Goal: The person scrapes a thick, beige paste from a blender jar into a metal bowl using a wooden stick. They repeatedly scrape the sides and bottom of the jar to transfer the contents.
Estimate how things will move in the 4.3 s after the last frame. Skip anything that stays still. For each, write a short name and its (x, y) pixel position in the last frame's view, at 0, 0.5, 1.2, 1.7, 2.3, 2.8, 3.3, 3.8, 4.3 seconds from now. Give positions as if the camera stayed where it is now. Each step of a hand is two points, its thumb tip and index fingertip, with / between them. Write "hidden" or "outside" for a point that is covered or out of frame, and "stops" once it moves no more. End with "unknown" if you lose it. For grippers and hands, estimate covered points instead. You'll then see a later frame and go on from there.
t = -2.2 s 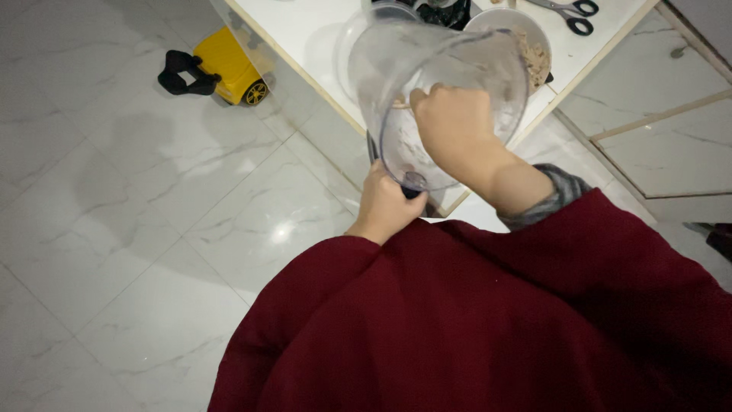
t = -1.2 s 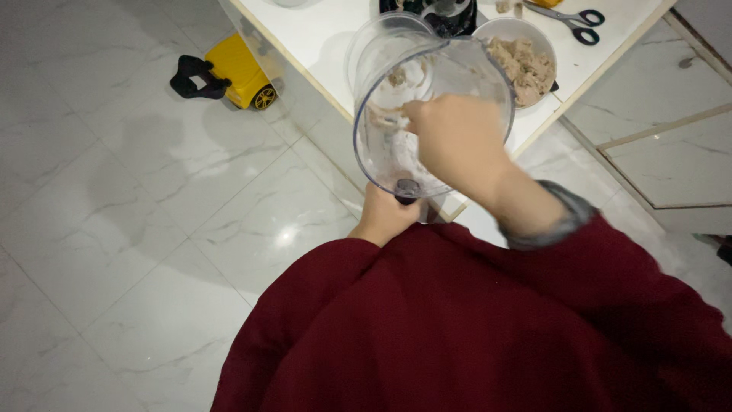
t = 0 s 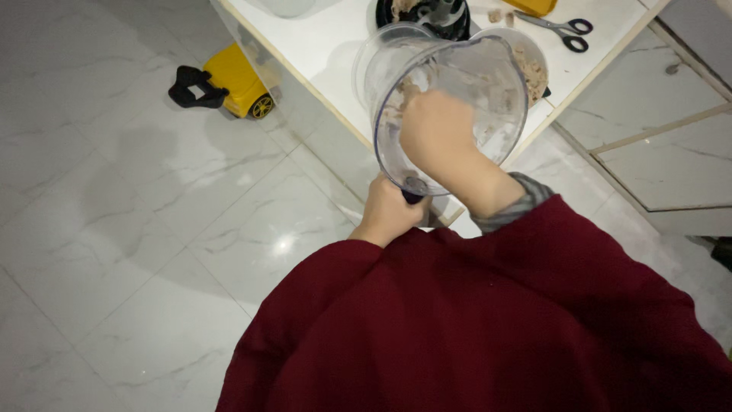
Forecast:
clear blender jar with black handle: (439, 105) (446, 98) (446, 99) (455, 103) (447, 107) (450, 108) (445, 109) (454, 112) (443, 113)
flat wooden stick: (425, 98) (435, 76) (404, 100) hidden hidden hidden (402, 104) (431, 102) (420, 111)
right hand: (419, 115)/(420, 108) (452, 91)/(453, 88) (439, 105)/(429, 96) (437, 101)/(433, 96) (450, 88)/(443, 83) (441, 86)/(434, 77) (427, 98)/(418, 93) (458, 115)/(452, 109) (446, 129)/(437, 122)

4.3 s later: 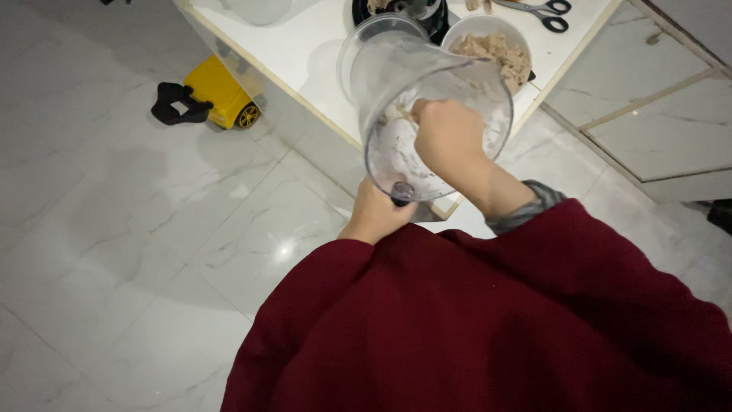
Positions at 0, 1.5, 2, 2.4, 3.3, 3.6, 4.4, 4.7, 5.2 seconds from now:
clear blender jar with black handle: (426, 112) (421, 61) (433, 55) (432, 50) (433, 56) (432, 55) (436, 55) (430, 53) (456, 69)
flat wooden stick: (403, 112) (599, 48) (559, 77) (585, 85) (595, 72) (554, 62) (563, 59) (556, 68) (633, 54)
left hand: (414, 198)/(407, 189) (431, 151)/(420, 156) (443, 150)/(433, 152) (442, 145)/(432, 147) (444, 148)/(435, 149) (444, 148)/(435, 151) (443, 149)/(434, 153) (439, 148)/(431, 150) (450, 162)/(439, 155)
right hand: (430, 127)/(421, 121) (643, 81)/(625, 79) (581, 105)/(577, 100) (614, 113)/(612, 106) (606, 103)/(608, 95) (562, 93)/(570, 88) (570, 95)/(570, 91) (563, 104)/(563, 105) (664, 80)/(663, 75)

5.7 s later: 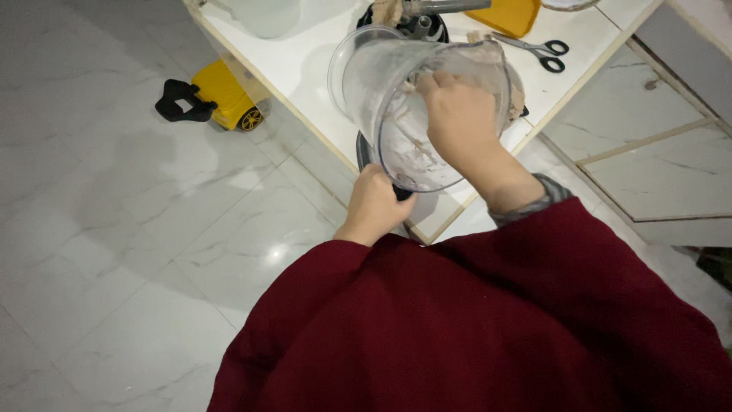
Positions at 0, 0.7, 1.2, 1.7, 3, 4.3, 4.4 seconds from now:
clear blender jar with black handle: (426, 105) (415, 102) (402, 107) (402, 114) (408, 119) (393, 120) (392, 119)
flat wooden stick: (412, 86) (388, 114) (389, 135) (371, 126) hidden (368, 159) (368, 153)
left hand: (416, 192)/(401, 182) (407, 192)/(399, 175) (399, 194)/(391, 186) (397, 197)/(387, 193) (399, 200)/(394, 193) (392, 200)/(381, 197) (391, 199)/(379, 201)
right hand: (444, 104)/(430, 89) (415, 124)/(409, 116) (420, 131)/(415, 129) (393, 124)/(388, 122) (402, 133)/(396, 124) (388, 153)/(392, 157) (387, 147)/(387, 150)

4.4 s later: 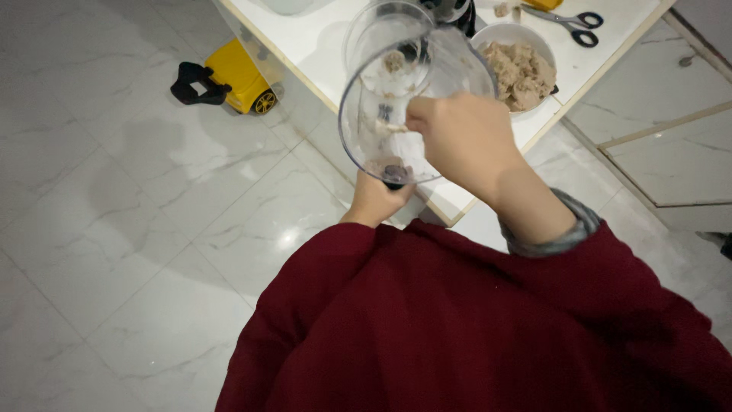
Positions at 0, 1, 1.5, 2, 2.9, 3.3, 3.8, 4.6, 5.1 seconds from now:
clear blender jar with black handle: (414, 94) (425, 95) (423, 94) (433, 91) (454, 85) (454, 86) (449, 78) (457, 81) (457, 76)
flat wooden stick: (393, 128) (387, 98) (392, 126) (412, 97) (470, 104) (450, 105) (540, 101) (479, 133) (522, 89)
left hand: (412, 178)/(400, 181) (413, 181)/(404, 178) (414, 182)/(404, 174) (418, 180)/(410, 172) (432, 178)/(412, 173) (437, 179)/(420, 171) (437, 167)/(419, 164) (441, 176)/(419, 167) (445, 171)/(425, 163)
right hand: (415, 121)/(413, 125) (411, 103)/(407, 99) (421, 123)/(421, 126) (446, 96)/(440, 95) (504, 99)/(510, 102) (481, 104)/(479, 106) (575, 88)/(581, 95) (522, 122)/(531, 119) (554, 93)/(559, 83)

